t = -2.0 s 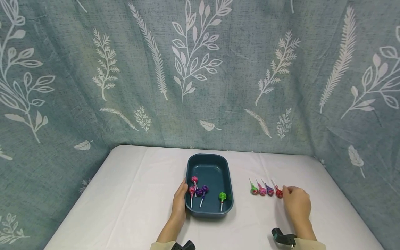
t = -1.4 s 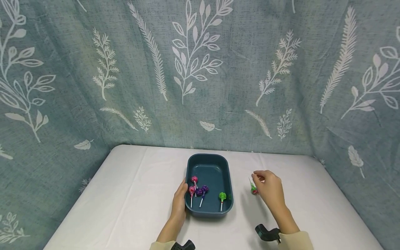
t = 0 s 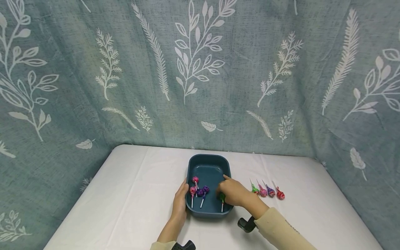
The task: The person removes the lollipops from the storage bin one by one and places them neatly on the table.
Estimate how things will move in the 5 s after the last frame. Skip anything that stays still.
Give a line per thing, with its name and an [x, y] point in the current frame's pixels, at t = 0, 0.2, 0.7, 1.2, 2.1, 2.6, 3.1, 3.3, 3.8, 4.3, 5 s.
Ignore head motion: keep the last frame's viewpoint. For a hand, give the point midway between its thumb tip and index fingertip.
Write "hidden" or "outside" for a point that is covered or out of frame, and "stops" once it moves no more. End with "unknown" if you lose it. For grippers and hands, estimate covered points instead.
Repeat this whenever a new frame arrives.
green lollipop: [223, 199] [222, 199] [222, 199] [221, 198] [221, 180] [226, 177] [239, 175] [244, 175] [263, 176] [287, 181] [291, 191]
right hand: [226, 193] [225, 193] [225, 194] [223, 195] [220, 179] [226, 176] [238, 172] [243, 171] [262, 172] [285, 177] [292, 188]

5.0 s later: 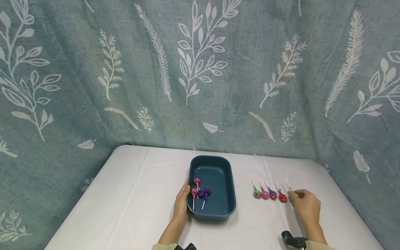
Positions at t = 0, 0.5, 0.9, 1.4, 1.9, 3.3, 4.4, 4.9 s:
right hand: [294, 191] [294, 191] [294, 192] [295, 192] [297, 192] [227, 183] [212, 192] [212, 196]

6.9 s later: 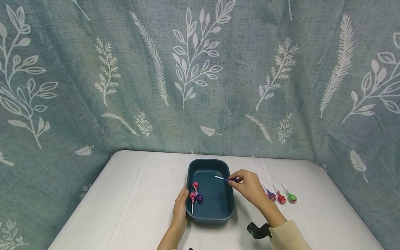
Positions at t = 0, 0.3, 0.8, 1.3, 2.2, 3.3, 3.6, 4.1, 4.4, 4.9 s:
purple lollipop: [230, 180] [241, 178] [265, 178] [287, 183] [301, 193] [299, 195] [298, 195] [299, 196] stops
right hand: [232, 179] [242, 177] [265, 177] [287, 181] [304, 190] [302, 194] [302, 194] [300, 186] [284, 177] [248, 168]

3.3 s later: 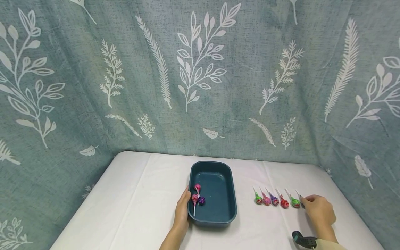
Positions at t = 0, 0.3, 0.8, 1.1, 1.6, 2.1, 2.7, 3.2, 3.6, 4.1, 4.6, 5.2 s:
purple lollipop: [201, 200] [201, 200] [201, 200] [201, 200] [201, 200] [201, 200] [201, 200] [201, 200] [201, 198] [209, 189] [224, 182] [247, 181]
right hand: [306, 198] [306, 198] [304, 190] [288, 181] [251, 171] [225, 176] [206, 191] [204, 197] [205, 196] [212, 188] [227, 181] [248, 179]

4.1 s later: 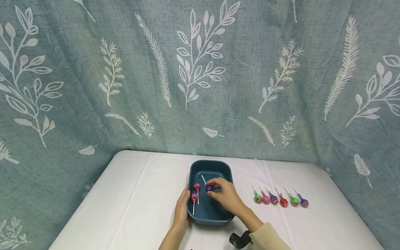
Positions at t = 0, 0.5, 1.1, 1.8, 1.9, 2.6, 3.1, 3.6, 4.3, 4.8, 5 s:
purple lollipop: [209, 187] [223, 181] [246, 180] [292, 187] [298, 188] [315, 197] [313, 199] [312, 199] stops
right hand: [211, 187] [226, 179] [248, 178] [292, 184] [298, 186] [314, 194] [313, 197] [312, 198] [314, 197] stops

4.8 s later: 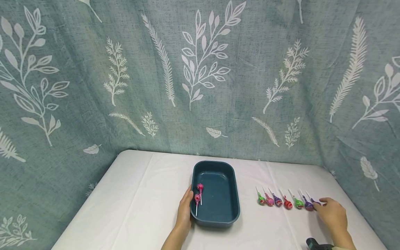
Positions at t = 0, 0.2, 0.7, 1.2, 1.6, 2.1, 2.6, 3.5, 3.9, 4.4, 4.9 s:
pink lollipop: [198, 199] [198, 199] [198, 199] [198, 199] [198, 199] [198, 199] [198, 199] [203, 204] [207, 205] [217, 197] [235, 186]
right hand: [319, 200] [320, 199] [303, 183] [269, 172] [239, 175] [213, 188] [205, 197] [206, 202] [208, 203] [217, 197] [235, 185]

